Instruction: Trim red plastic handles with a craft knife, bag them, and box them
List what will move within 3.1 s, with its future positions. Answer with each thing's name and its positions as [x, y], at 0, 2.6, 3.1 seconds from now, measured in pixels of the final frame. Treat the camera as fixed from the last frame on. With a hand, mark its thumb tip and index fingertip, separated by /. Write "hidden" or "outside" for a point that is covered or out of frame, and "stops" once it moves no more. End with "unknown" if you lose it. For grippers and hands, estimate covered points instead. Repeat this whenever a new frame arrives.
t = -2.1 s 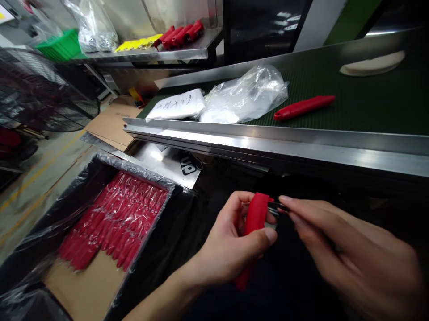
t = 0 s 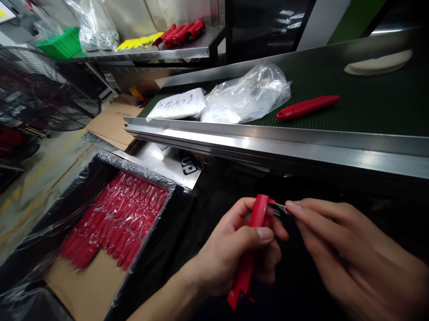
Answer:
red plastic handle: [249, 250] [222, 201] [219, 213]
craft knife: [280, 208] [390, 130] hidden
left hand: [276, 231]/[269, 214] [222, 173]/[231, 168] [216, 188]/[227, 189]
right hand: [306, 233]/[287, 211] [426, 137]/[419, 109] [271, 103]/[272, 98]

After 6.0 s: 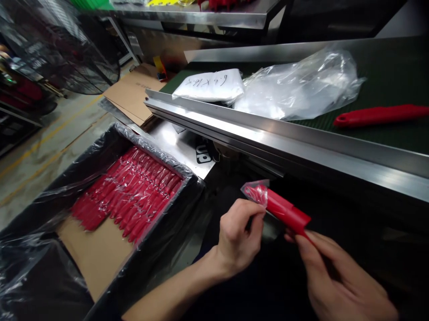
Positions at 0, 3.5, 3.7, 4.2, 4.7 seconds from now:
red plastic handle: [382, 116] [383, 91] [296, 141] [242, 169] [218, 181]
left hand: [259, 213]/[267, 211] [199, 163]/[199, 141] [294, 178]/[356, 132] unknown
right hand: [300, 245]/[301, 233] [414, 109]/[417, 78] [370, 178]/[346, 128] [281, 105]/[285, 102] [309, 93]/[305, 112]

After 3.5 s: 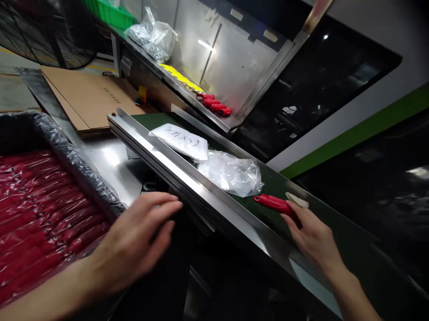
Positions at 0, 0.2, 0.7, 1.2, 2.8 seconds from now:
red plastic handle: [275, 204] [251, 237] [210, 243] [181, 247] [246, 302]
small clear plastic sleeve: hidden hidden hidden [240, 192] [240, 286]
left hand: [167, 222]/[181, 206] [242, 259]/[270, 236] unknown
right hand: [284, 216]/[284, 201] [273, 263]/[268, 234] [231, 184]/[233, 182] [249, 192]/[245, 199] outside

